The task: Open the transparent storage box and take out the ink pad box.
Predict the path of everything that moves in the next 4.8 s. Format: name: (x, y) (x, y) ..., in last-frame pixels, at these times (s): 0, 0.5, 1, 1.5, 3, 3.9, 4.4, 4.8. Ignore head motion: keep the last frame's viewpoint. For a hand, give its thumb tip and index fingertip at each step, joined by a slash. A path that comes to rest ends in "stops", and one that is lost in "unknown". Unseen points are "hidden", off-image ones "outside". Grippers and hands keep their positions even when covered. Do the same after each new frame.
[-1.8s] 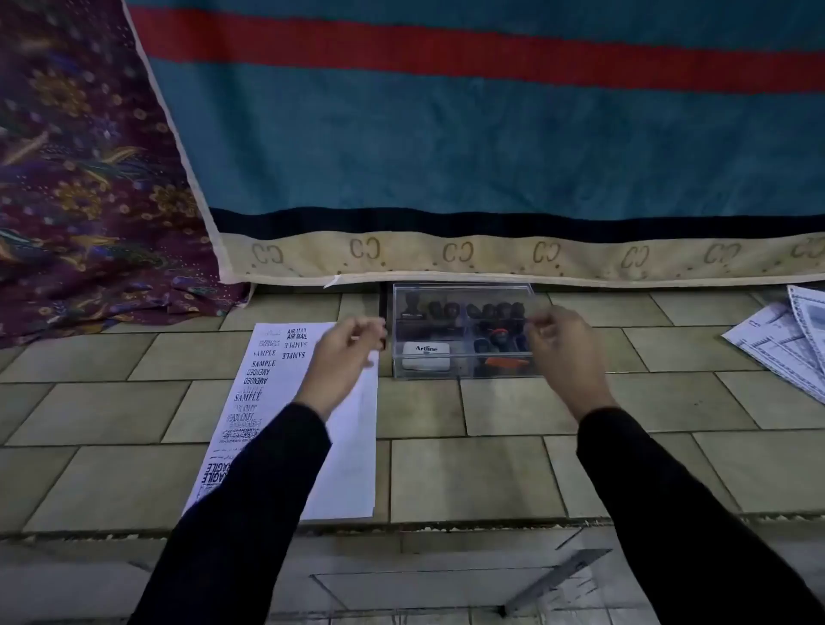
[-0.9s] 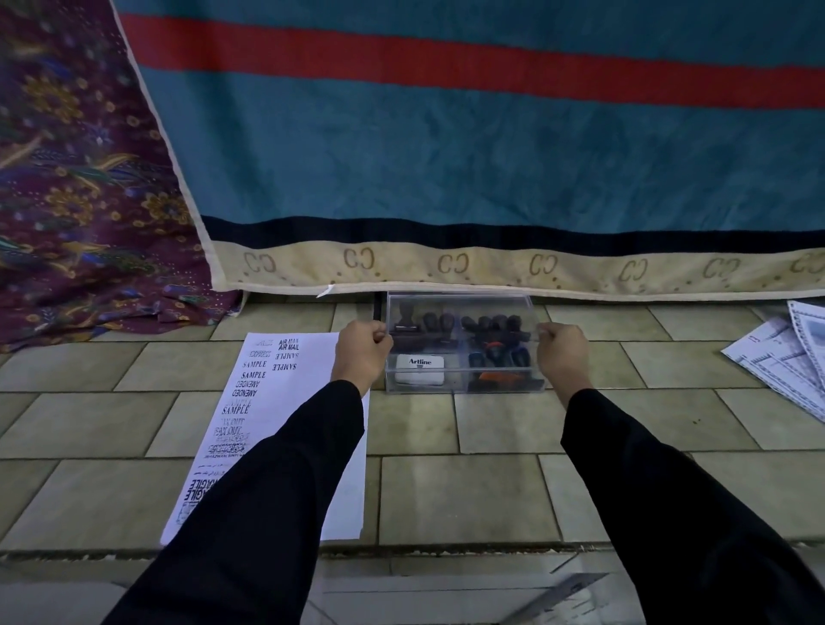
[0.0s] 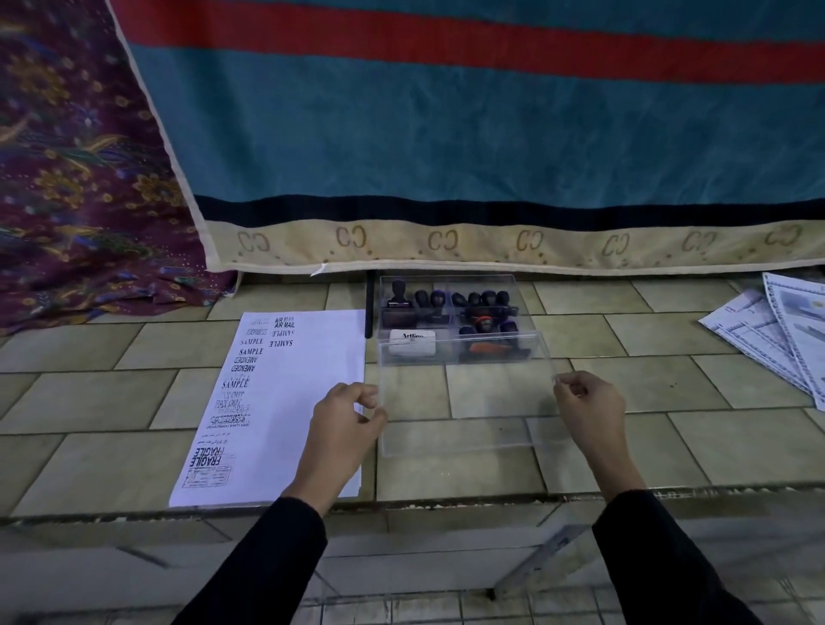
clear plastic box lid: (469, 394) (466, 427) (461, 428) stops
Artline ink pad box: (412, 343) (412, 343) (412, 343) (412, 343) (415, 325) (403, 345) (407, 386) (407, 388)
left hand: (379, 408)/(380, 389) (372, 433)/(380, 431) (366, 422)/(372, 427) (348, 407)/(349, 391) (348, 389)/(349, 388) (389, 375)/(366, 329) (396, 402)/(382, 359) (396, 405)/(385, 364)
right hand: (559, 381)/(552, 383) (550, 408)/(547, 413) (546, 402)/(553, 400) (423, 331)/(423, 315) (424, 334)/(424, 308) (414, 359)/(407, 327) (418, 396)/(407, 369) (417, 403)/(406, 375)

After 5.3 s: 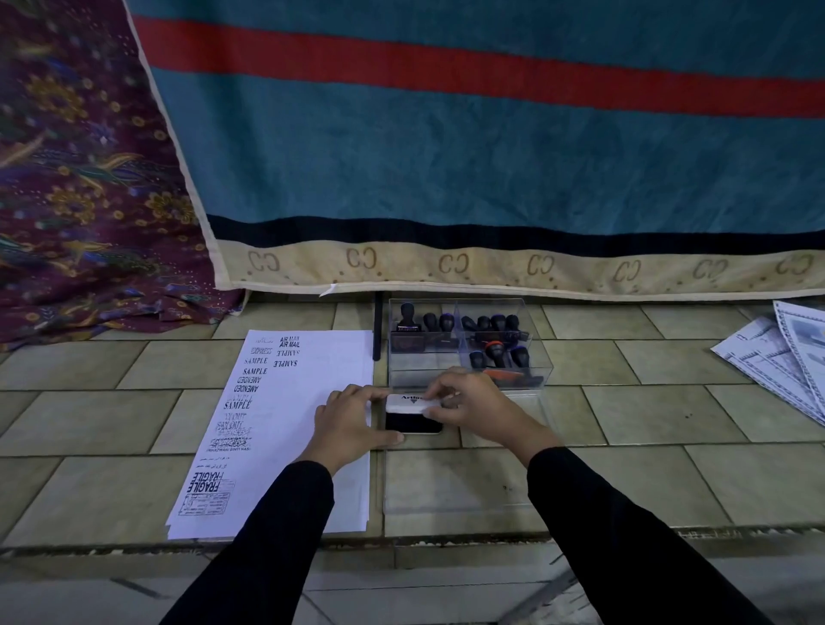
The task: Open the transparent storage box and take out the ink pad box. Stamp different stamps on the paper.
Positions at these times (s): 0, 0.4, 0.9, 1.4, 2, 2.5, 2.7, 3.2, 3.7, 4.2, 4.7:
red-topped rubber stamp: (498, 361) (498, 361) (498, 361) (498, 361) (492, 351) (496, 341) (496, 332) (419, 377) (398, 400) stops
left hand: (405, 434)/(389, 392) (405, 433)/(382, 394) (406, 437)/(382, 394) (372, 391)/(375, 385) (368, 393)/(372, 384) (366, 392)/(371, 384) (366, 392)/(371, 384) (288, 380)/(296, 368) (229, 413)/(231, 398) stops
right hand: (425, 410)/(427, 399) (432, 374)/(437, 382) (439, 372)/(441, 386) (500, 330)/(502, 333) (497, 350)/(501, 341) (494, 342)/(505, 327) (496, 329)/(509, 308) (415, 382)/(415, 357) (402, 406)/(400, 379) stops

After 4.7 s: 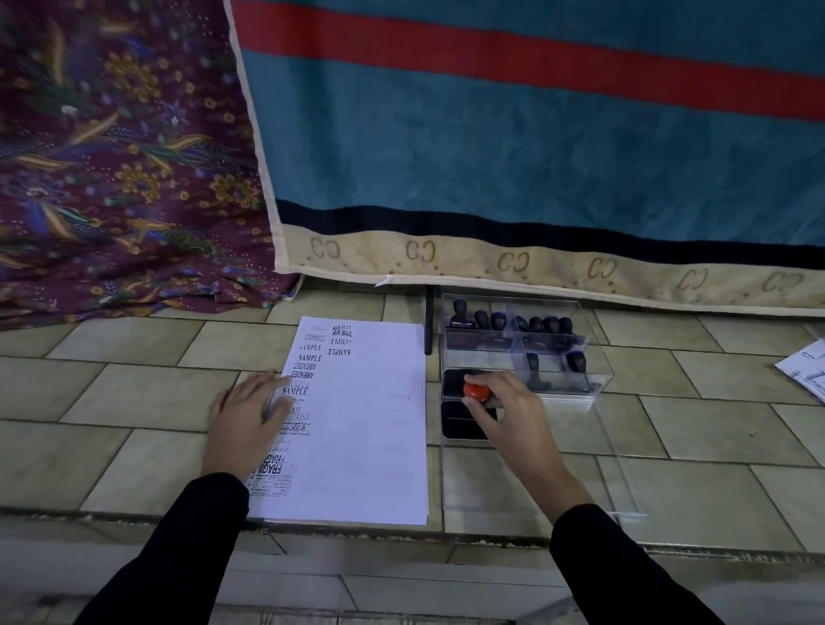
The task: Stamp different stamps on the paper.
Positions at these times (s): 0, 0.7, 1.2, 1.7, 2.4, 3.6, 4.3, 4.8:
red-topped rubber stamp: (473, 401) (349, 348) (343, 345) (345, 347) (433, 321) (475, 402) (476, 400) (347, 357)
right hand: (465, 399)/(464, 379) (349, 342)/(345, 327) (343, 337)/(338, 327) (347, 340)/(342, 330) (433, 311)/(430, 292) (471, 400)/(467, 382) (470, 392)/(471, 374) (341, 353)/(344, 336)

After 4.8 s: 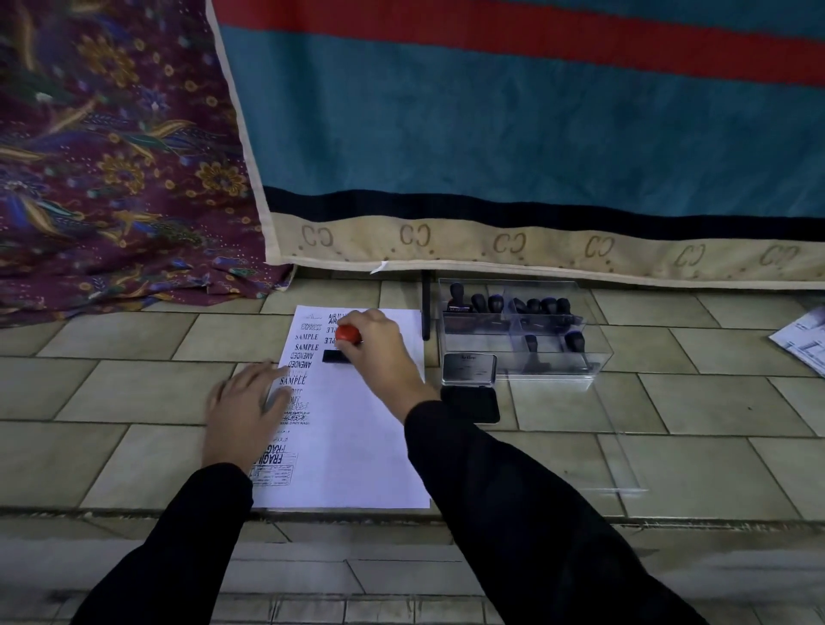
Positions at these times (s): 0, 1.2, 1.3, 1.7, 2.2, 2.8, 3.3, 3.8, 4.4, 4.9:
red-topped rubber stamp: (344, 345) (332, 344) (331, 344) (338, 323) (530, 369) (530, 401) (526, 393) stops
blue-topped rubber stamp: (532, 349) (532, 349) (532, 349) (532, 349) (532, 349) (532, 349) (532, 349) (533, 348) (496, 350) (473, 386)
right hand: (338, 340)/(340, 324) (336, 338)/(333, 334) (336, 337)/(333, 333) (340, 320)/(344, 295) (521, 397)/(534, 375) (521, 431)/(525, 407) (546, 335)/(544, 326) (531, 335)/(542, 329) (488, 343)/(500, 332) (465, 385)/(466, 368)

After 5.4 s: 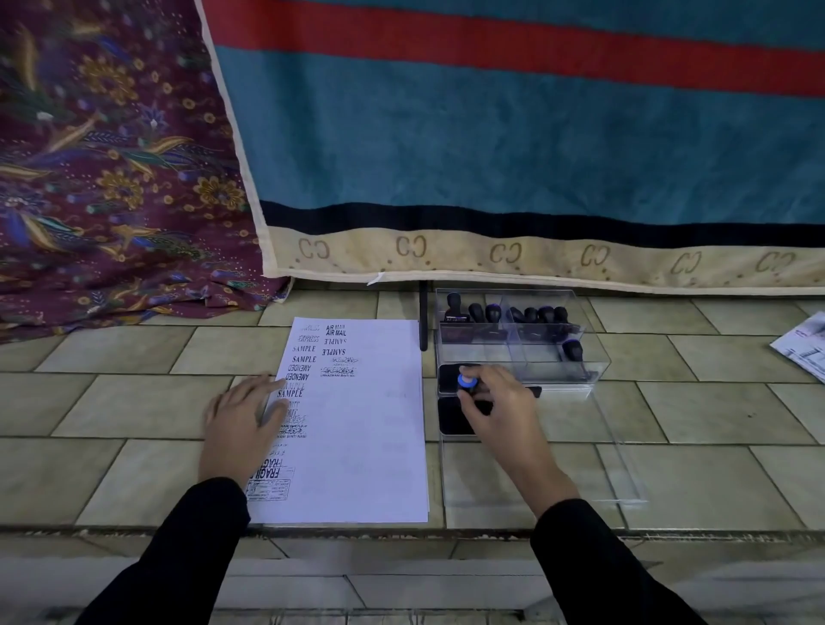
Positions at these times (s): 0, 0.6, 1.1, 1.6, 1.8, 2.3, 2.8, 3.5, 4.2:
blue-topped rubber stamp: (467, 392) (337, 365) (321, 369) (339, 351) (390, 328) (475, 391) (468, 398) (379, 372) (320, 377)
right hand: (461, 392)/(460, 374) (337, 361)/(339, 354) (324, 365)/(323, 355) (346, 345)/(343, 335) (396, 325)/(396, 309) (472, 393)/(468, 373) (464, 399)/(464, 384) (381, 369)/(380, 355) (322, 372)/(320, 365)

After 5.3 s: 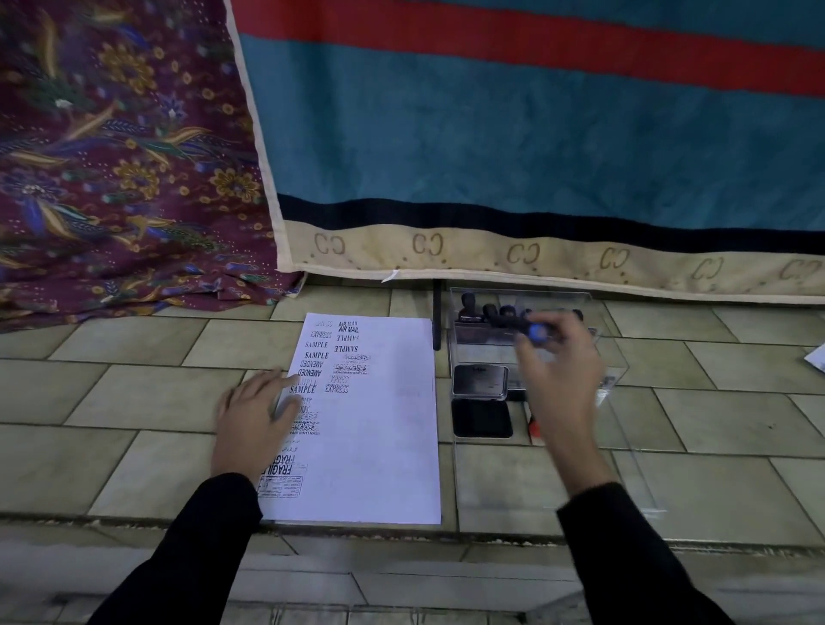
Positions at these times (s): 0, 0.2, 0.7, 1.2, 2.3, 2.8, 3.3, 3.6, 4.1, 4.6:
blue-topped rubber stamp: (531, 335) (587, 379) (578, 412) stops
purple-topped rubber stamp: (589, 358) (589, 358) (589, 358) (589, 358) (575, 323) (486, 399) (479, 396) (418, 380) (331, 378) (323, 383)
right hand: (518, 337)/(529, 317) (584, 392)/(594, 381) (574, 434)/(576, 425) (601, 355)/(600, 349) (566, 321)/(575, 299) (476, 399)/(479, 373) (471, 395)/(471, 368) (421, 379)/(418, 351) (331, 371)/(332, 361) (329, 377)/(328, 375)

